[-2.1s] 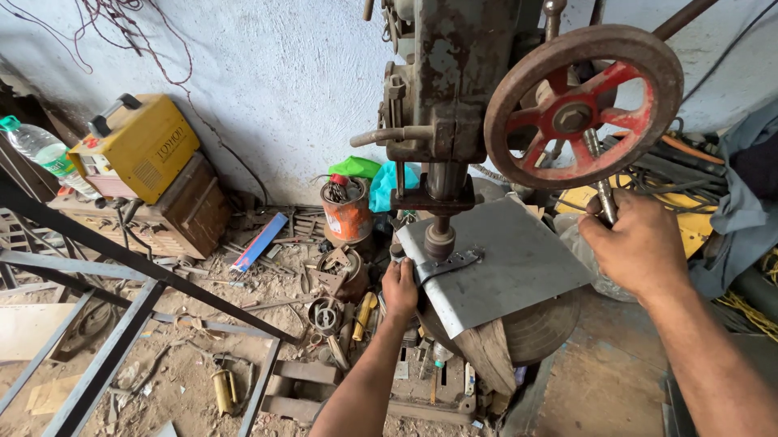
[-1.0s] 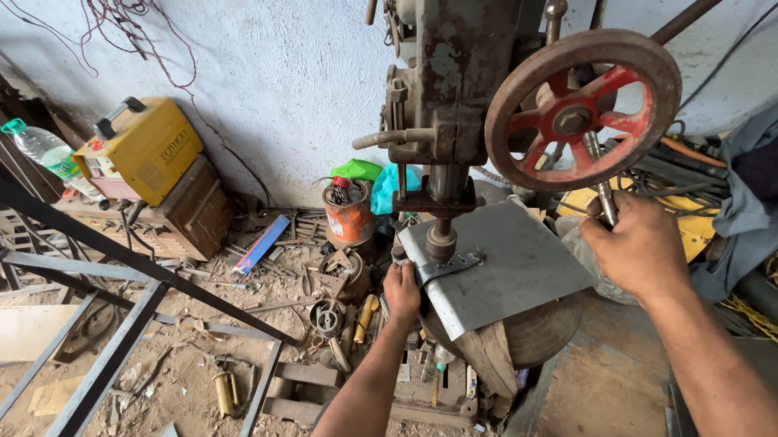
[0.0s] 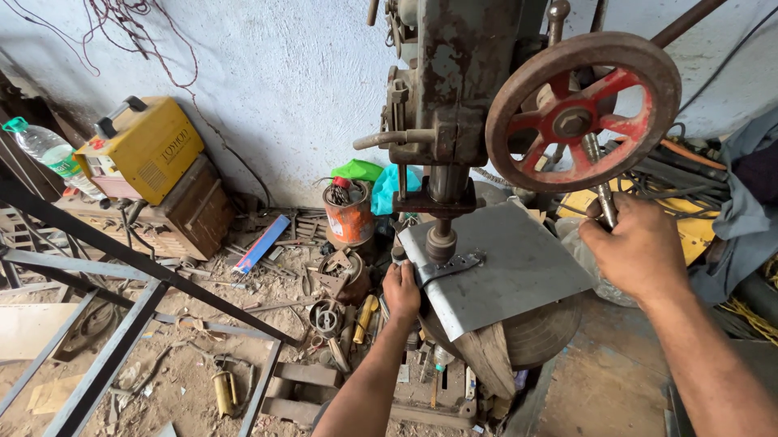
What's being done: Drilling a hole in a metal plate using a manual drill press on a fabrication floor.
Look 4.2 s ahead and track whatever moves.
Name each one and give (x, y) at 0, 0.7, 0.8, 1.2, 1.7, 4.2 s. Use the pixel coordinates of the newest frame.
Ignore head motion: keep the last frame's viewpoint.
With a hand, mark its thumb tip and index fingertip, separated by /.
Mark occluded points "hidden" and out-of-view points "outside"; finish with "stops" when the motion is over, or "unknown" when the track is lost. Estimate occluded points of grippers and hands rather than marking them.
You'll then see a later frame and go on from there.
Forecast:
square metal plate with welded strap: (497, 266) (497, 267) (497, 267) (497, 268) (498, 268) (473, 272)
drill press steel feed lever: (605, 199) (606, 201) (606, 200) (605, 200) (606, 200) (620, 206)
left hand: (406, 260)/(412, 266) (405, 261)/(412, 267) (405, 261)/(412, 267) (403, 258)/(410, 268) (401, 257)/(402, 260) (394, 285)/(395, 290)
right hand: (585, 224)/(594, 221) (585, 224)/(595, 222) (585, 223)/(595, 221) (582, 224)/(594, 221) (583, 225)/(596, 220) (579, 13)/outside

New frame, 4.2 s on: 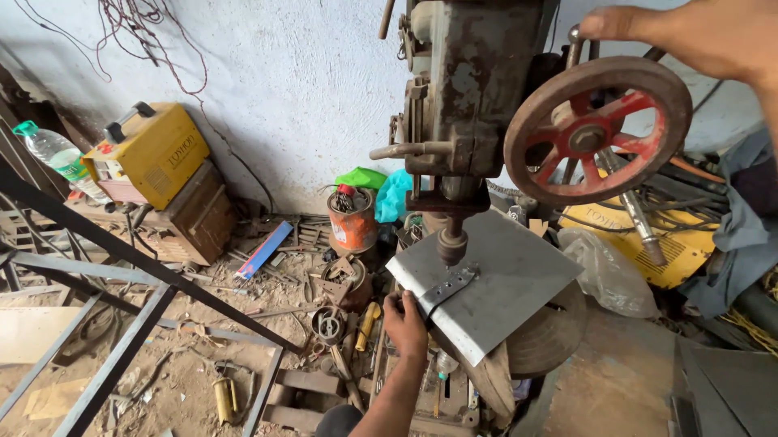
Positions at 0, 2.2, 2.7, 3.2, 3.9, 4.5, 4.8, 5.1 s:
square metal plate with welded strap: (485, 279) (491, 284) (488, 285) (484, 281) (503, 319) (517, 379) (428, 391) (344, 399)
left hand: (406, 291)/(407, 296) (441, 303)/(419, 280) (402, 303)/(394, 308) (399, 294)/(412, 303) (400, 328)/(413, 341) (384, 373)/(402, 389) (287, 414)/(308, 424) (191, 423)/(219, 428)

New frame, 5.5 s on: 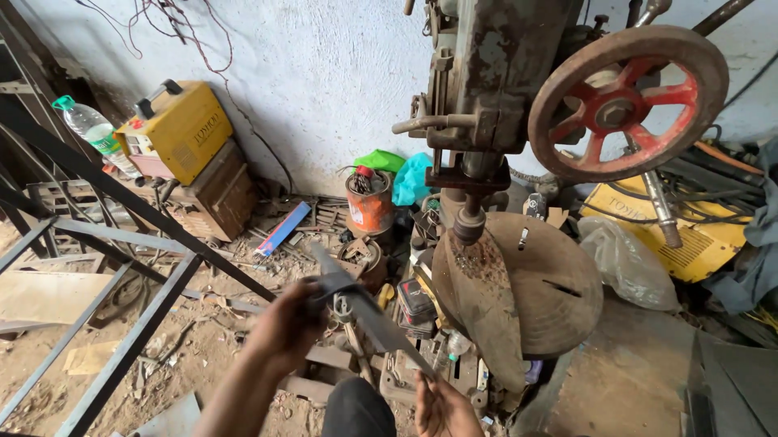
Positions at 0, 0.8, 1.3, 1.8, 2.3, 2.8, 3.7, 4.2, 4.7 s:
square metal plate with welded strap: (371, 316) (389, 324) (382, 332) (359, 332) (309, 328) (304, 332) (305, 317) (314, 323) (318, 314)
tapered wooden block: (483, 297) (483, 297) (489, 299) (471, 307) (430, 308) (431, 311) (456, 318) (467, 322) (550, 355)
left hand: (312, 289)/(319, 289) (363, 307)/(364, 312) (360, 309)/(355, 313) (332, 305)/(331, 312) (281, 313)/(279, 316) (277, 320)/(274, 326) (276, 311)/(274, 312) (285, 313)/(281, 316) (288, 309)/(286, 310)

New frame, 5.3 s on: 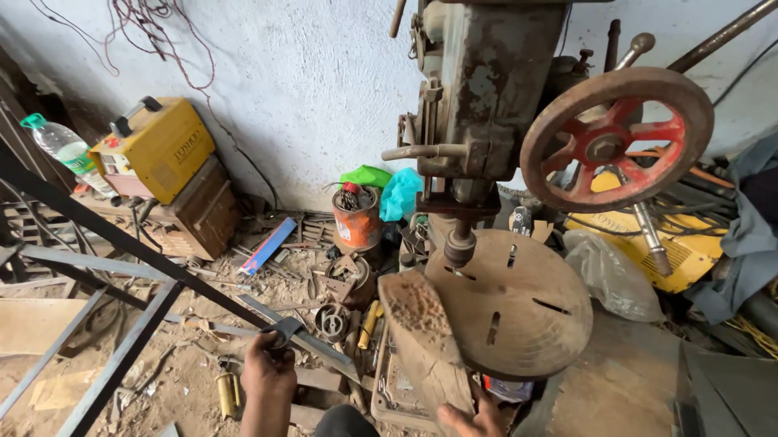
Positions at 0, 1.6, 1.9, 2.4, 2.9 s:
square metal plate with welded strap: (301, 339) (357, 340) (332, 386) (299, 382) (479, 403)
tapered wooden block: (425, 346) (489, 325) stops
left hand: (269, 334)/(266, 337) (295, 352)/(295, 355) (237, 430)/(242, 419) outside (284, 351)/(306, 377)
right hand: (448, 408)/(464, 373) (434, 386)/(396, 414) (416, 391)/(401, 386) (387, 370)/(384, 370) (545, 412)/(533, 384)

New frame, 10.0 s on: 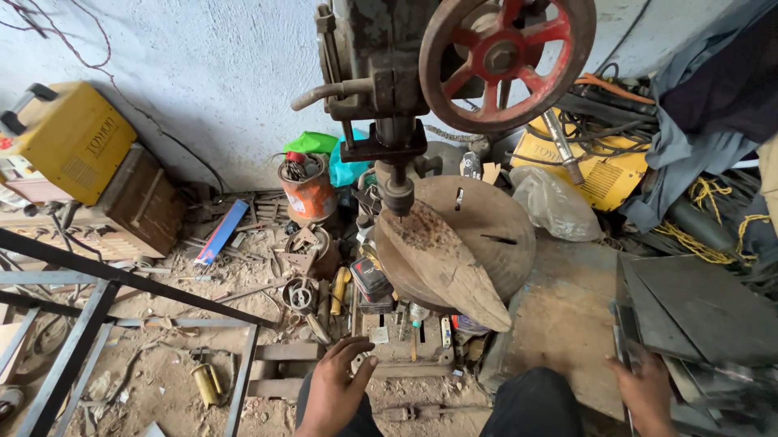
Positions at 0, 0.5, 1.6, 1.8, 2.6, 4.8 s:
square metal plate with welded strap: (705, 310) (705, 310) (705, 310) (705, 310) (677, 309) (680, 291)
left hand: (372, 359)/(368, 345) (372, 361)/(369, 347) (396, 360)/(391, 345) (402, 363)/(396, 348) (402, 383)/(399, 365) (542, 289)/(541, 309)
right hand: (606, 358)/(627, 343) (591, 356)/(611, 338) unknown

